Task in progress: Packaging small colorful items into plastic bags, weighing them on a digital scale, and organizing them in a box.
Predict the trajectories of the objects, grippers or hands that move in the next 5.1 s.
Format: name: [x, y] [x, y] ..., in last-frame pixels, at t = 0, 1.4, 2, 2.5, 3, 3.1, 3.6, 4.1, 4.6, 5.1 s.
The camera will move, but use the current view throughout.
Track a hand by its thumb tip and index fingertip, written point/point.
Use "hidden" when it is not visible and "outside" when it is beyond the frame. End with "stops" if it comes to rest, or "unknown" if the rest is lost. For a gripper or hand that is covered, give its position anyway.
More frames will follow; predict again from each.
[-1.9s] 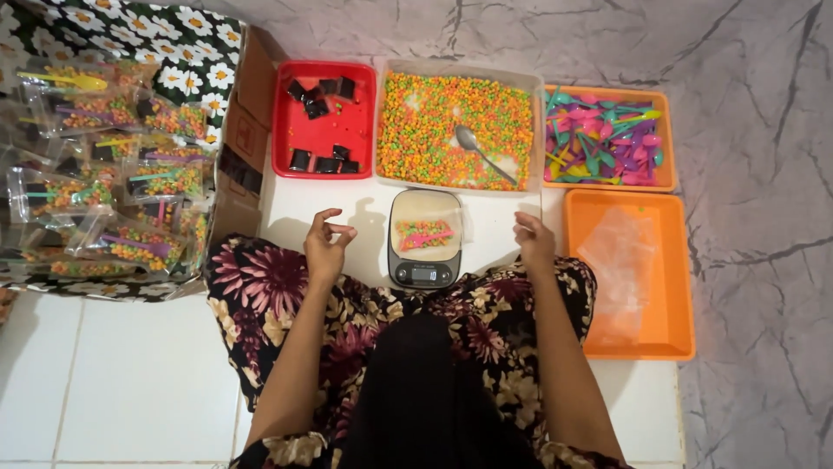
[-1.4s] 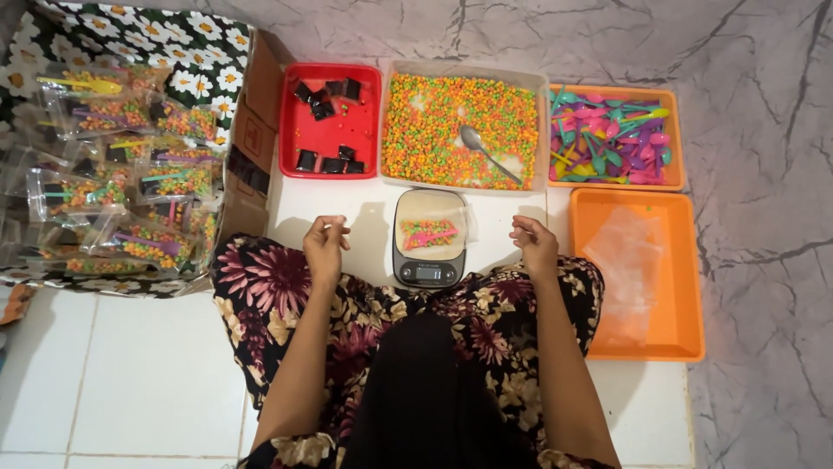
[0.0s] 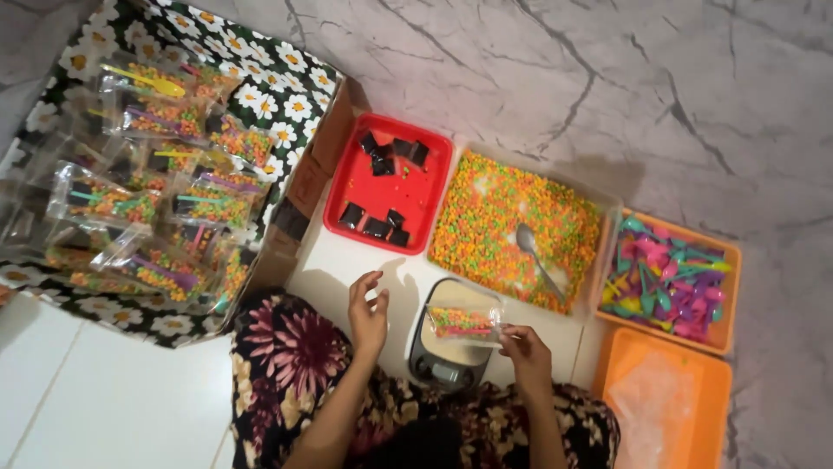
clear candy bag with pink spoon: [463, 323] [463, 250] [519, 325] [525, 384] [526, 388] [527, 391] [520, 388] [516, 405] [505, 419] [504, 431]
small dark chocolate packet: [402, 147] [406, 153] [528, 328] [526, 393] [531, 393] [529, 393] hidden hidden hidden hidden
left hand: [387, 294]/[382, 275] [399, 172]/[403, 165] [517, 328]/[519, 321] [518, 391]/[523, 387] [521, 390]/[521, 388] [517, 387]/[515, 385] [516, 391]/[531, 356] [530, 422]/[543, 389] [519, 411]/[527, 396] [519, 425]/[524, 405]
right hand: [504, 339]/[504, 337] [488, 268]/[485, 256] [536, 351]/[540, 344] [550, 401]/[546, 409] [553, 413]/[544, 420] [551, 417]/[540, 423] [547, 419]/[539, 428] [541, 429]/[542, 419] [532, 428]/[518, 422] [535, 429]/[554, 391]

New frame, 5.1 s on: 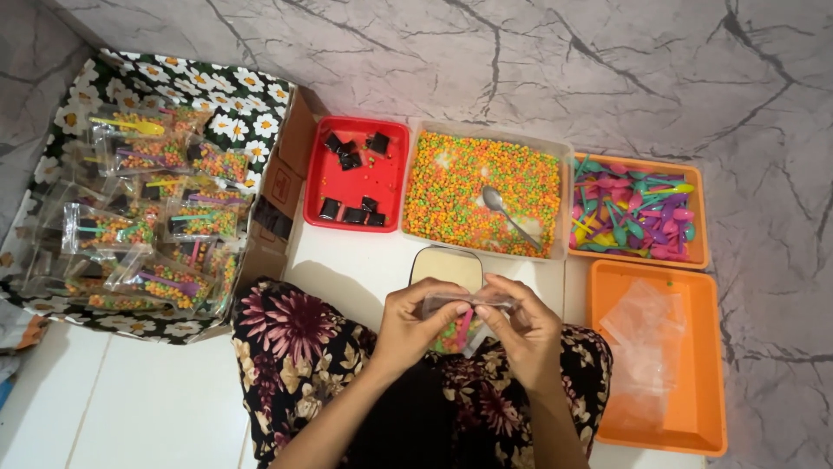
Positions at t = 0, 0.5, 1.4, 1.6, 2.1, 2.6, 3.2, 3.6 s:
clear candy bag with pink spoon: [457, 324] [462, 321] [447, 301] [370, 292] [398, 334] [422, 353] [430, 347] [434, 341]
left hand: [465, 312]/[465, 294] [469, 313]/[467, 296] [439, 297]/[443, 282] [360, 282]/[362, 273] [376, 330]/[381, 318] [416, 344]/[419, 329] [430, 340]/[434, 323] [437, 347]/[434, 326]
right hand: [479, 313]/[487, 275] [480, 313]/[496, 277] [480, 295]/[496, 255] [500, 281]/[503, 256] [427, 314]/[422, 305] [442, 337]/[441, 328] [449, 340]/[447, 327] [447, 340]/[456, 326]

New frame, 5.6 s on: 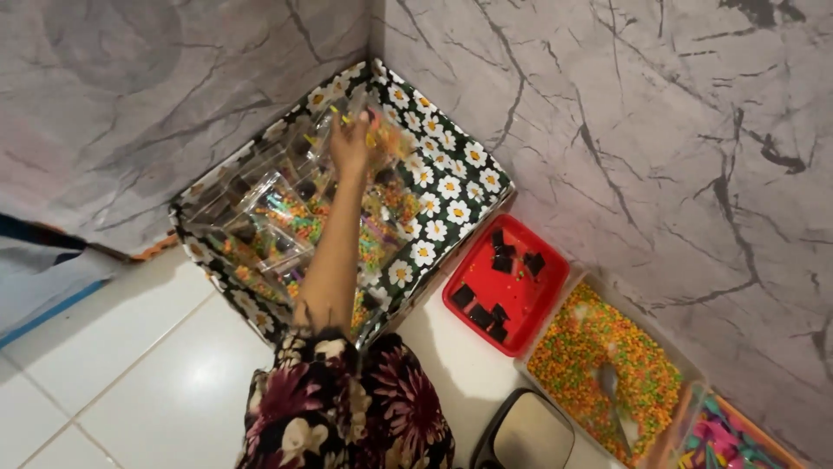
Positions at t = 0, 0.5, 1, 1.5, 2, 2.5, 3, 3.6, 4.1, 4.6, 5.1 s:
left hand: [364, 115]/[338, 111] [452, 325]/[446, 321] [476, 443]/[483, 423] [467, 426]/[461, 436] [494, 466]/[497, 440] outside outside outside outside outside outside

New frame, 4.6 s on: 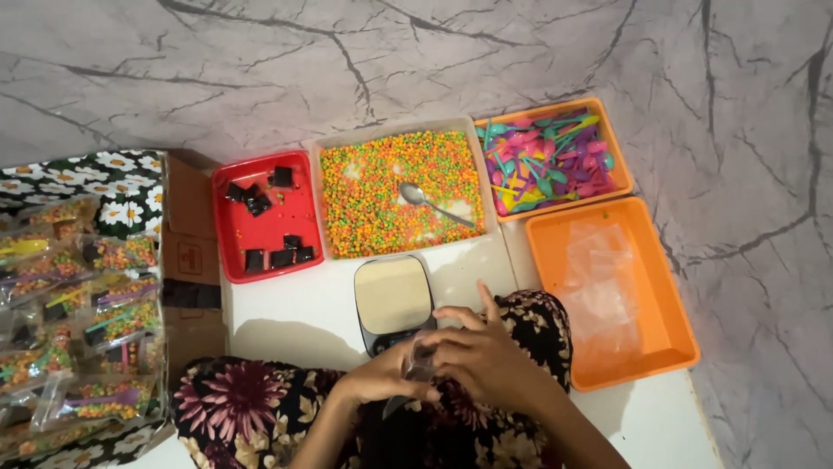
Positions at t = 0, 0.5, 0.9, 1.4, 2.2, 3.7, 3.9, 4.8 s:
clear plastic zip bag: [415, 373] [432, 307] [462, 263] [465, 248] [396, 324] [329, 283] [330, 281] [326, 253]
small teal plastic spoon: hidden hidden hidden [511, 177] [395, 314] [329, 286] [333, 281] [326, 258]
metal spoon: [431, 205] [431, 205] [431, 205] [431, 205] [431, 205] [435, 205] [418, 204] [396, 199]
left hand: [431, 396]/[445, 353] [454, 331]/[446, 283] [483, 282]/[467, 243] [487, 269]/[469, 224] [411, 355]/[411, 294] [356, 294]/[328, 263] [359, 288]/[332, 260] [354, 271]/[320, 235]
right hand: [443, 368]/[442, 373] [487, 288]/[481, 273] [530, 193]/[526, 175] [512, 185]/[512, 180] [410, 307]/[405, 297] [466, 217]/[469, 212] [447, 212]/[446, 209] [422, 178]/[421, 169]

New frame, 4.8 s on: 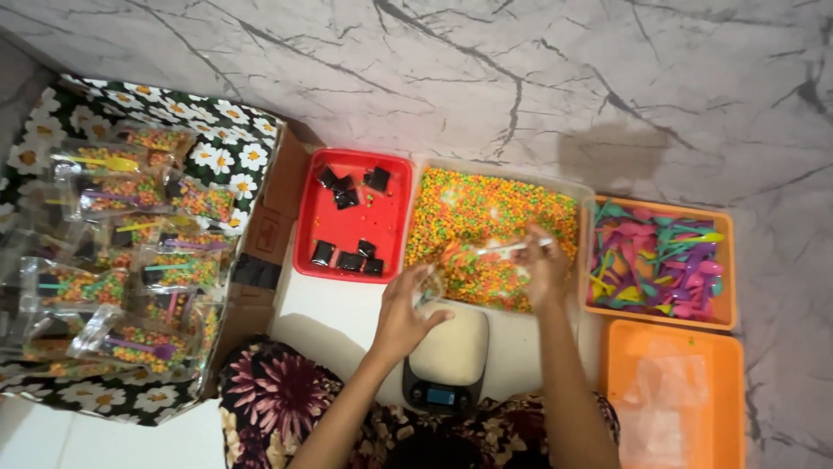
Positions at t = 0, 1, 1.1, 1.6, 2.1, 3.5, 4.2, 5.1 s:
clear plastic zip bag: [427, 290] [476, 243] [469, 236] [409, 272] [472, 258] [406, 313] [454, 284] [477, 266]
small teal plastic spoon: [426, 296] [479, 248] hidden hidden hidden hidden hidden [480, 283]
metal spoon: [497, 249] [569, 247] [550, 261] [481, 271] [552, 237] [506, 219] [523, 251] [569, 265]
left hand: [449, 320]/[427, 269] [498, 266]/[477, 220] [501, 257]/[468, 209] [447, 291]/[405, 240] [493, 283]/[472, 229] [437, 334]/[409, 284] [474, 314]/[455, 258] [483, 268]/[468, 223]
right hand: [534, 239]/[534, 228] [599, 262]/[597, 247] [573, 266]/[569, 255] [485, 268]/[483, 259] [606, 228]/[610, 210] [527, 230]/[523, 218] [571, 244]/[571, 227] [594, 277]/[594, 258]

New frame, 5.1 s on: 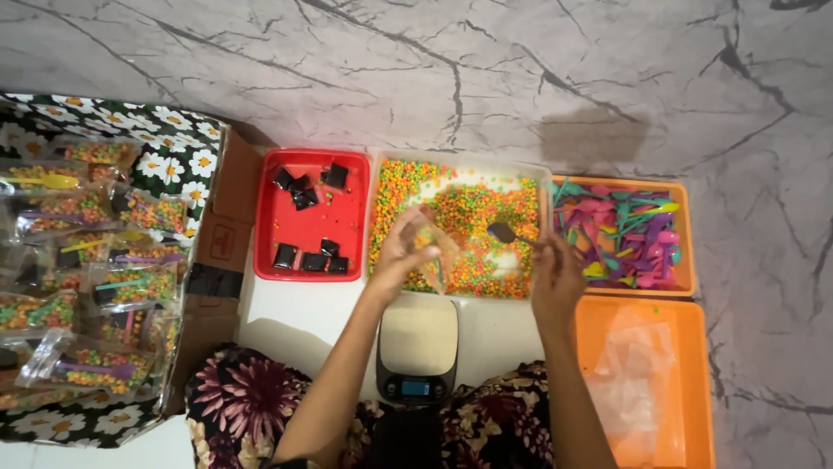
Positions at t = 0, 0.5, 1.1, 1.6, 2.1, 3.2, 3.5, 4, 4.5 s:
clear plastic zip bag: [433, 250] [369, 254] [441, 230] [435, 250] [420, 273] [439, 343] [436, 332] stops
small teal plastic spoon: [439, 267] hidden hidden [434, 263] [420, 279] [443, 332] stops
metal spoon: [522, 240] [463, 263] [495, 221] [508, 239] [495, 253] [482, 230] stops
left hand: [439, 251]/[422, 208] [388, 268]/[365, 218] [460, 253]/[438, 200] [451, 249]/[446, 209] [428, 271]/[439, 224] [368, 317]/[366, 311] [356, 337]/[358, 345] [358, 335]/[357, 347] [353, 344]/[354, 349]
right hand: [546, 249]/[545, 231] [482, 259]/[485, 243] [533, 210]/[543, 182] [556, 250]/[564, 237] [530, 265]/[539, 254] [484, 323]/[485, 317] [479, 327]/[479, 318] [511, 323]/[520, 311] [509, 325]/[517, 311]

